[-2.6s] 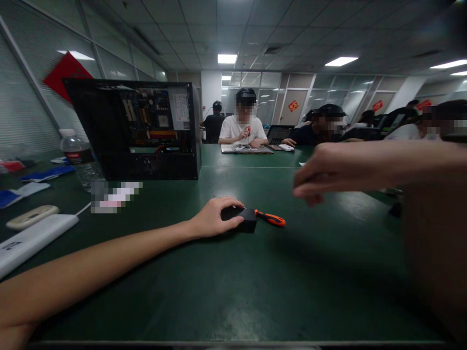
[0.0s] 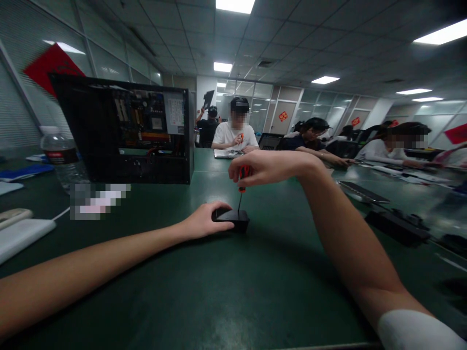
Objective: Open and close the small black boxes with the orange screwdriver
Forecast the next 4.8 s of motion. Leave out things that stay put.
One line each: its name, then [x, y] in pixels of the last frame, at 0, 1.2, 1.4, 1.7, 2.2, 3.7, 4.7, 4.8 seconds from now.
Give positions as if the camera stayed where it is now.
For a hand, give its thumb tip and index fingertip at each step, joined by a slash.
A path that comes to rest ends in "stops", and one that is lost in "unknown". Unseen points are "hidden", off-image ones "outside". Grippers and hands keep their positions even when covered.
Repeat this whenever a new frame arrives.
orange and black screwdriver: [243, 181] [236, 186] [240, 184] [243, 188] [274, 205] [283, 218] [263, 218] [258, 216]
small black box: [235, 222] [239, 225] [238, 224] [236, 226] [234, 227] [238, 231] stops
flat black box lid: [234, 216] [237, 218] [236, 217] [235, 219] [233, 220] [238, 225] stops
left hand: [235, 225]/[233, 211] [236, 229]/[237, 212] [236, 229]/[235, 208] [230, 231]/[226, 218] [227, 233]/[224, 220] [243, 232]/[243, 223] [235, 230]/[234, 220] [235, 232]/[235, 220]
right hand: [241, 185]/[234, 184] [234, 192]/[225, 190] [242, 188]/[225, 187] [239, 190]/[235, 189] [281, 210]/[270, 213] [284, 224]/[277, 228] [262, 224]/[254, 219] [258, 223]/[250, 218]

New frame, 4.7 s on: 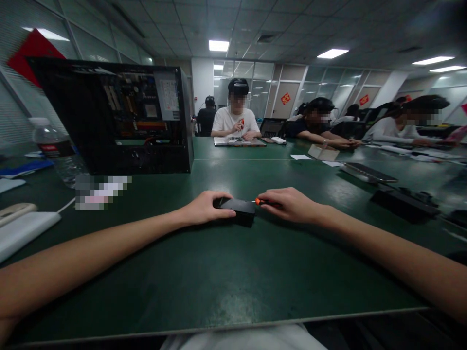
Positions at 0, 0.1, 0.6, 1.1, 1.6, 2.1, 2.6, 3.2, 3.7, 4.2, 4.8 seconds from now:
orange and black screwdriver: [264, 202] [259, 201] [256, 201] [254, 199] [263, 197] [258, 202] stops
small black box: [239, 213] [240, 214] [237, 213] [238, 212] [233, 212] [233, 212] [265, 178] [355, 180] [351, 181] stops
flat black box lid: [239, 205] [239, 206] [238, 205] [238, 206] [229, 183] [232, 196] [231, 201] [235, 203] [245, 211] [258, 198] [348, 170]
left hand: [236, 215]/[235, 205] [237, 216]/[237, 206] [235, 214]/[236, 205] [235, 215]/[236, 204] [224, 184]/[225, 194] [224, 192]/[227, 188] [224, 192]/[226, 188] [227, 196]/[230, 193] [234, 207]/[234, 204] [241, 211]/[243, 198] [261, 266]/[270, 239]
right hand: [263, 208]/[255, 203] [260, 207]/[252, 203] [257, 207]/[249, 201] [253, 207]/[244, 203] [261, 203]/[256, 198] [252, 208]/[247, 199] [273, 184]/[268, 171] [356, 181]/[363, 180] [317, 160]/[316, 159] [266, 196]/[263, 194] [352, 175]/[355, 174]

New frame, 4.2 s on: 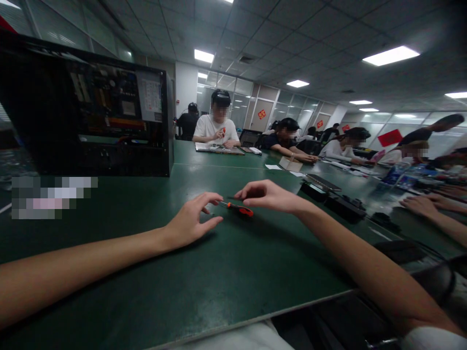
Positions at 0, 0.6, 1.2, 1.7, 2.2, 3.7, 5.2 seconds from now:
orange and black screwdriver: [238, 209] [238, 209] [238, 209] [238, 209] [238, 209] hidden [237, 176]
flat black box lid: [239, 202] [304, 179] [302, 180] [302, 181] [310, 185] stops
small black box: [341, 205] hidden hidden hidden hidden [218, 218] [222, 219]
flat black box lid: [342, 199] hidden hidden hidden hidden [217, 212] [221, 213]
left hand: [221, 217]/[224, 203] [239, 269]/[247, 243] [246, 303]/[250, 242] [247, 302]/[249, 242] [246, 301]/[249, 242] [224, 225]/[224, 203] [229, 225]/[231, 212]
right hand: [244, 202]/[242, 200] [313, 185]/[315, 185] [311, 185]/[311, 184] [310, 186]/[310, 185] [307, 187]/[306, 183] [221, 235]/[220, 223] [232, 173]/[233, 172]

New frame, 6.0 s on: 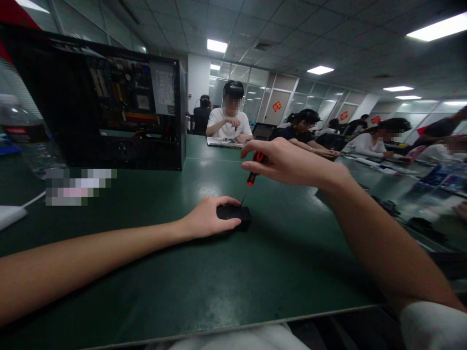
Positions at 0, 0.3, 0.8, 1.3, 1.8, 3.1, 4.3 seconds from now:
orange and black screwdriver: [254, 171] [250, 168] [247, 178] [250, 182] [291, 202] [288, 205] [263, 210]
left hand: [239, 223]/[241, 207] [237, 224]/[237, 209] [238, 225]/[237, 209] [237, 224]/[237, 210] [244, 226]/[242, 213] [243, 225]/[242, 211] [233, 223]/[232, 211]
right hand: [244, 168]/[241, 161] [246, 166]/[236, 153] [240, 177]/[231, 164] [244, 187]/[239, 181] [287, 208]/[277, 202] [280, 210]/[278, 205] [262, 216]/[249, 208]

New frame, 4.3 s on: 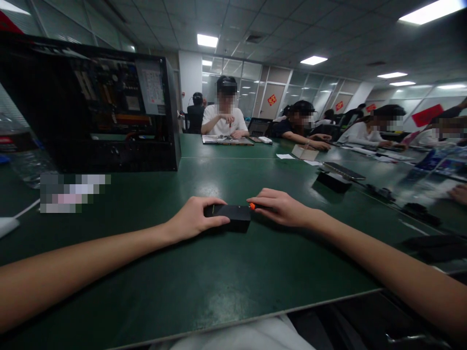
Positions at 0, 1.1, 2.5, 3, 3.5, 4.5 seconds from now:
orange and black screwdriver: [258, 206] [263, 196] [241, 238] stops
small black box: [231, 219] [227, 219] [368, 204] [372, 206] stops
flat black box lid: [231, 211] [220, 195] [235, 209] [233, 213] [233, 210] [237, 219]
left hand: [230, 220]/[228, 209] [217, 187]/[217, 202] [226, 213]/[230, 201] [227, 211]/[230, 206] [227, 210]/[227, 210] [231, 222]/[230, 220]
right hand: [258, 212]/[245, 205] [261, 201]/[255, 196] [323, 178]/[317, 174] [237, 211]/[235, 217] [239, 205]/[236, 219] [242, 221]/[233, 219]

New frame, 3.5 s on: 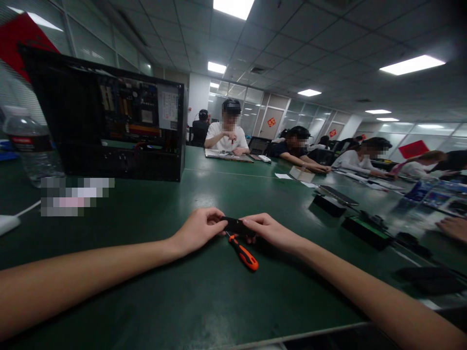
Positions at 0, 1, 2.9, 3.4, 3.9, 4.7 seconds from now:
flat black box lid: [235, 226] [238, 235] hidden [365, 223] stops
left hand: [229, 224]/[228, 225] [233, 237]/[231, 235] [235, 234]/[238, 233] [235, 234]/[237, 236] [235, 234]/[237, 238] [236, 235]/[236, 240]
right hand: [241, 220]/[237, 234] [243, 237]/[233, 235] unknown

